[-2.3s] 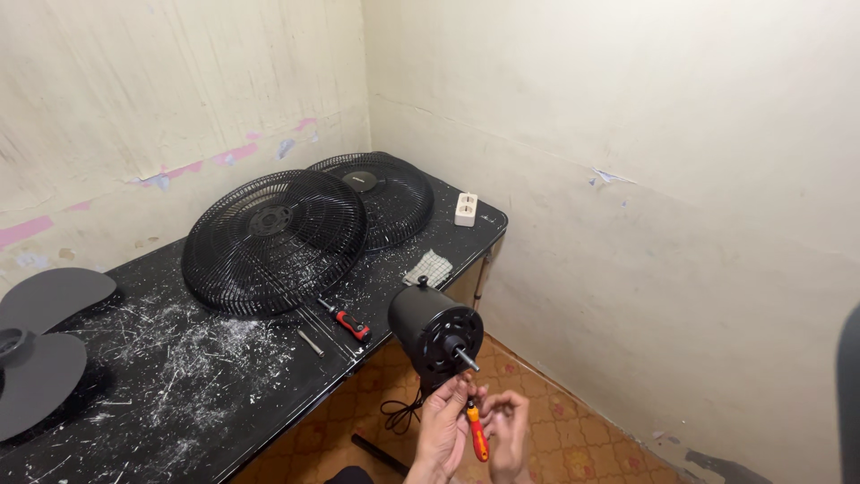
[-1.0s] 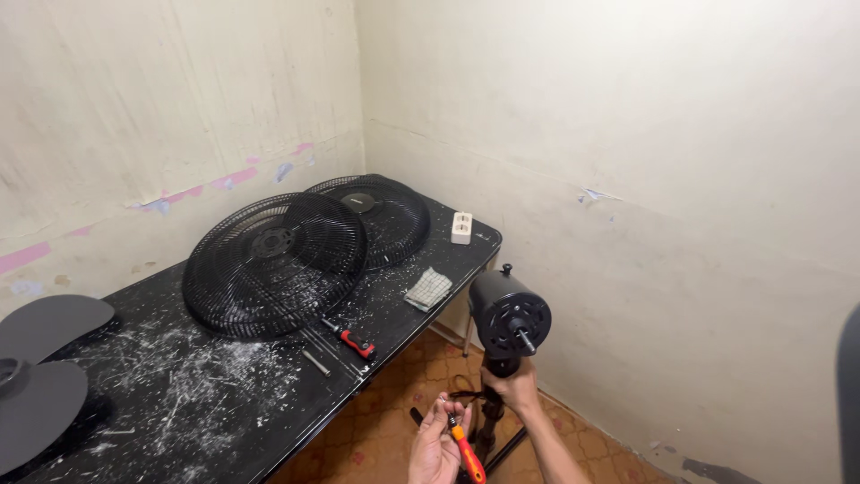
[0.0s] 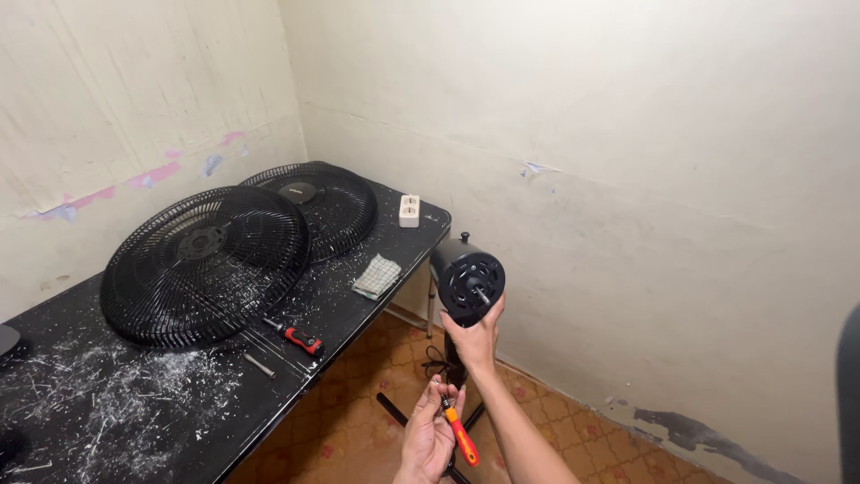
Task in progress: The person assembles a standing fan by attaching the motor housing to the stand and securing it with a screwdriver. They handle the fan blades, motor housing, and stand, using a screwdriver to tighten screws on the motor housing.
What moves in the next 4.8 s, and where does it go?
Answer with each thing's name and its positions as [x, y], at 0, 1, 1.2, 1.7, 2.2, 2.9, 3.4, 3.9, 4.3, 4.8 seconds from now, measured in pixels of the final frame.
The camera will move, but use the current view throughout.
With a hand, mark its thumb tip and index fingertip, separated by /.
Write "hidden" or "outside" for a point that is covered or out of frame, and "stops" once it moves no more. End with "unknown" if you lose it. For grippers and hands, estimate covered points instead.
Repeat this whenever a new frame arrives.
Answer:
orange-red screwdriver with yellow collar: [458, 430] [455, 438] [458, 434] [460, 424] [459, 427] [467, 413] [498, 372] [499, 350] [499, 337] [493, 329]
left hand: [431, 387]/[438, 379] [428, 395]/[434, 386] [429, 388]/[435, 380] [433, 380]/[439, 373] [433, 382]/[439, 376] [440, 367]/[446, 360] [474, 329]/[482, 326] [471, 317]/[480, 313] [469, 312]/[483, 311] [467, 310]/[480, 309]
right hand: [443, 313]/[505, 284] [437, 319]/[495, 275] [437, 321]/[503, 277] [439, 319]/[506, 278] [444, 318]/[507, 275] [496, 329]/[525, 303] [497, 389]/[506, 359] [499, 358]/[502, 336] [500, 343]/[502, 322] [493, 333]/[496, 314]

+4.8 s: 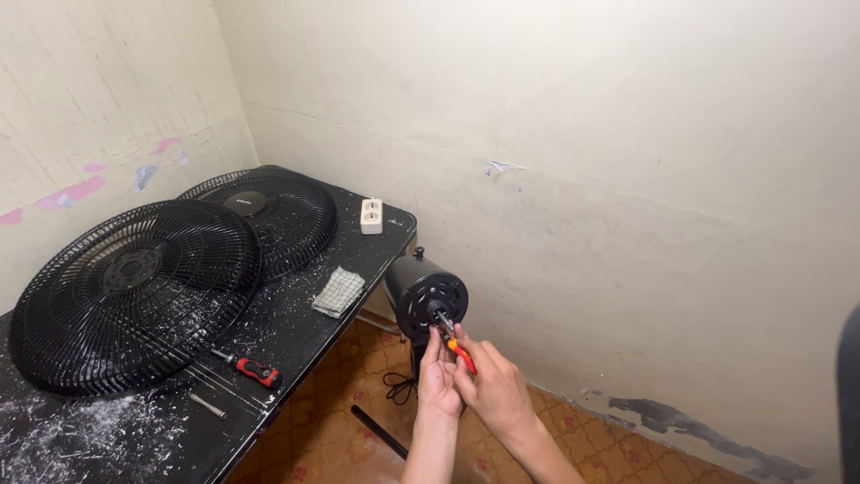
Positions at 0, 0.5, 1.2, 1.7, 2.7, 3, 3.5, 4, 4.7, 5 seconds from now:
orange-red screwdriver with yellow collar: [460, 352] [460, 348] [464, 344] [471, 342] [465, 343] [465, 345] [461, 336] stops
left hand: [431, 329]/[445, 328] [432, 330]/[445, 327] [446, 332]/[457, 326] [451, 335]/[461, 326] [452, 334]/[463, 327] [448, 333]/[461, 326] [451, 333]/[461, 327] [450, 334]/[465, 324] [447, 331]/[459, 324] [439, 359]/[453, 355]
right hand: [458, 362]/[460, 340] [456, 350]/[460, 336] [455, 358]/[475, 328] [477, 364]/[487, 346] [469, 373]/[477, 337] [474, 369]/[477, 344] [481, 382]/[462, 345] [464, 372]/[476, 337] [473, 374]/[463, 340] [472, 360]/[476, 334]

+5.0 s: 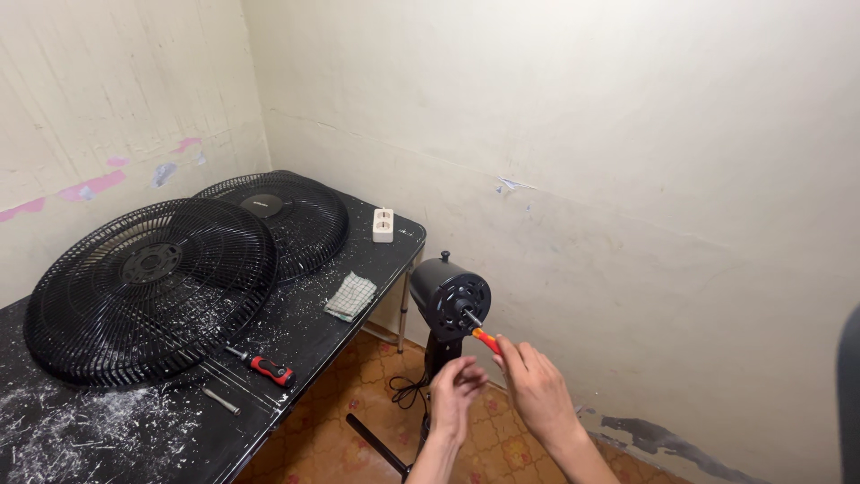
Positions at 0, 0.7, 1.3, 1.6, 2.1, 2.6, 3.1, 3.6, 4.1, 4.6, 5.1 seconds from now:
left hand: [458, 362]/[470, 360] [465, 344]/[431, 323] [471, 331]/[461, 314] [468, 324]/[460, 314] [466, 326]/[461, 315] [466, 326]/[463, 317] [467, 326]/[466, 316] [463, 333]/[453, 321] [483, 351]/[507, 335] [485, 332]/[496, 332] [467, 330]/[487, 321]
right hand: [497, 361]/[501, 337] [499, 346]/[499, 335] [493, 351]/[501, 336] [494, 345]/[506, 334] [490, 351]/[501, 341] [485, 350]/[503, 345] [485, 357]/[488, 332] [475, 343]/[503, 353] [487, 334]/[507, 368] [505, 360]/[516, 324] [499, 354]/[510, 341]

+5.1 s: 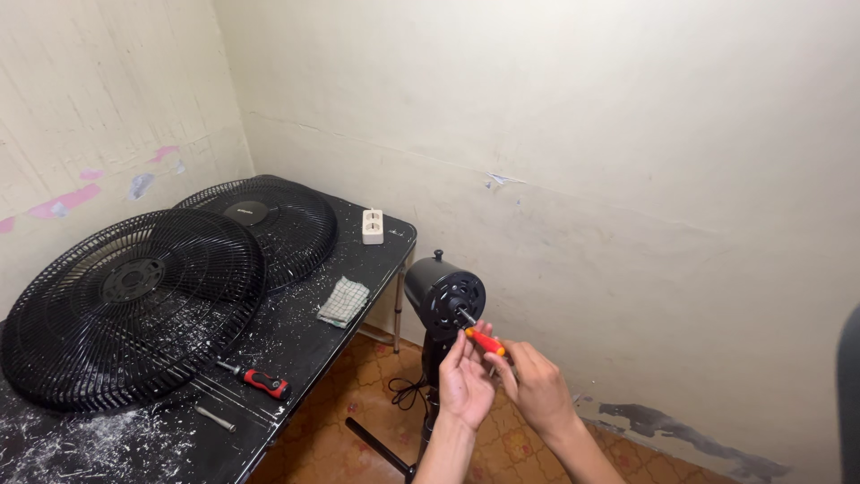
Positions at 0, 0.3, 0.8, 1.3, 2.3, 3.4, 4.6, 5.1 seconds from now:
black fan stand with motor housing: [443, 302] [443, 302] [443, 302] [443, 302] [443, 302] [443, 302] [417, 329] [409, 334]
orange-red screwdriver with yellow collar: [482, 340] [479, 341] [480, 334] [482, 336] [476, 336] [475, 342] [474, 356] [469, 375]
left hand: [458, 335]/[478, 324] [468, 340]/[477, 328] [470, 335]/[478, 328] [467, 335]/[477, 324] [463, 336]/[472, 324] [455, 343]/[467, 334] [444, 369]/[414, 348] [416, 394]/[379, 387]
right hand: [492, 359]/[503, 345] [485, 353]/[510, 362] [507, 360]/[491, 335] [490, 350]/[501, 337] [502, 366]/[489, 339] [493, 363]/[489, 340] [488, 366]/[495, 357] [480, 378]/[491, 382]

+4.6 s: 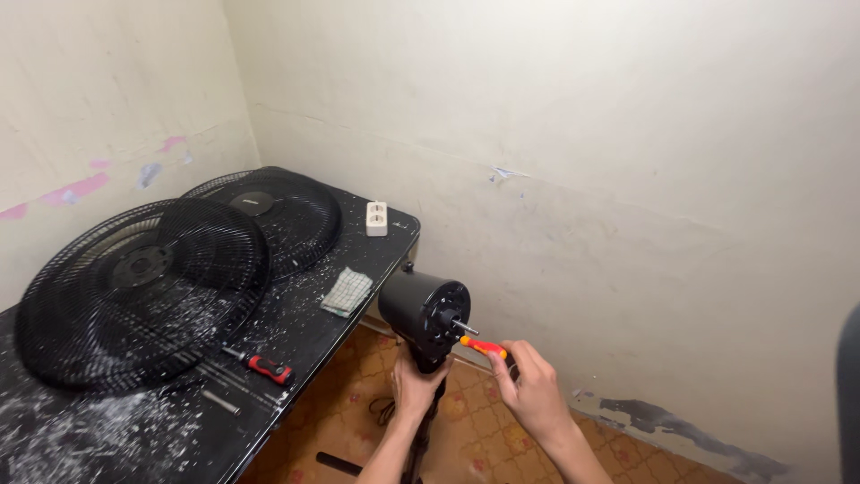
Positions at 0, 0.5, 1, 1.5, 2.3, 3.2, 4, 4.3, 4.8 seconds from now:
orange-red screwdriver with yellow collar: [480, 346] [474, 364] [473, 352] [480, 353] [471, 351] [456, 349] [458, 348] [454, 351] [490, 379]
left hand: [450, 359]/[421, 337] [423, 382]/[386, 374] [469, 355]/[481, 339] [467, 356]/[481, 342] [458, 352]/[465, 336] [443, 286]/[452, 281] [439, 283]/[450, 283] [441, 287]/[453, 282] [440, 293]/[444, 286]
right hand: [493, 355]/[500, 347] [485, 367]/[496, 371] [491, 357]/[501, 367] [505, 371]/[504, 350] [508, 385]/[489, 344] [477, 363]/[475, 345] [456, 349]/[467, 357] [459, 357]/[460, 340] [489, 383]/[493, 369]

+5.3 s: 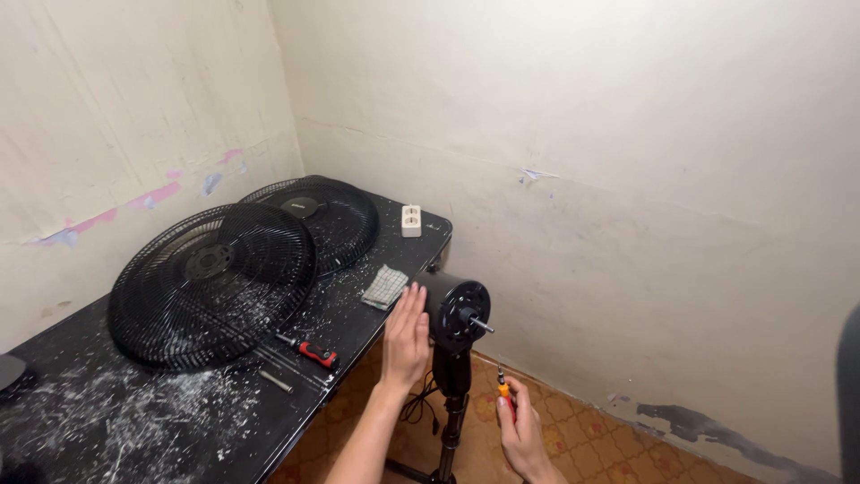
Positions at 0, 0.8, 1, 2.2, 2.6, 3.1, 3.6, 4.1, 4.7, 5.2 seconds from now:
orange-red screwdriver with yellow collar: [505, 394] [274, 403] [237, 407] hidden hidden hidden hidden hidden hidden hidden
left hand: [422, 315]/[423, 291] outside/[163, 465] outside/[168, 471] outside outside outside outside outside outside outside
right hand: [501, 400]/[503, 380] [290, 427]/[267, 404] [256, 429]/[228, 406] [245, 433]/[238, 399] [247, 435]/[239, 400] [242, 439]/[236, 402] [242, 438]/[235, 403] [241, 440]/[236, 403] [240, 438]/[233, 397] [245, 427]/[229, 400]

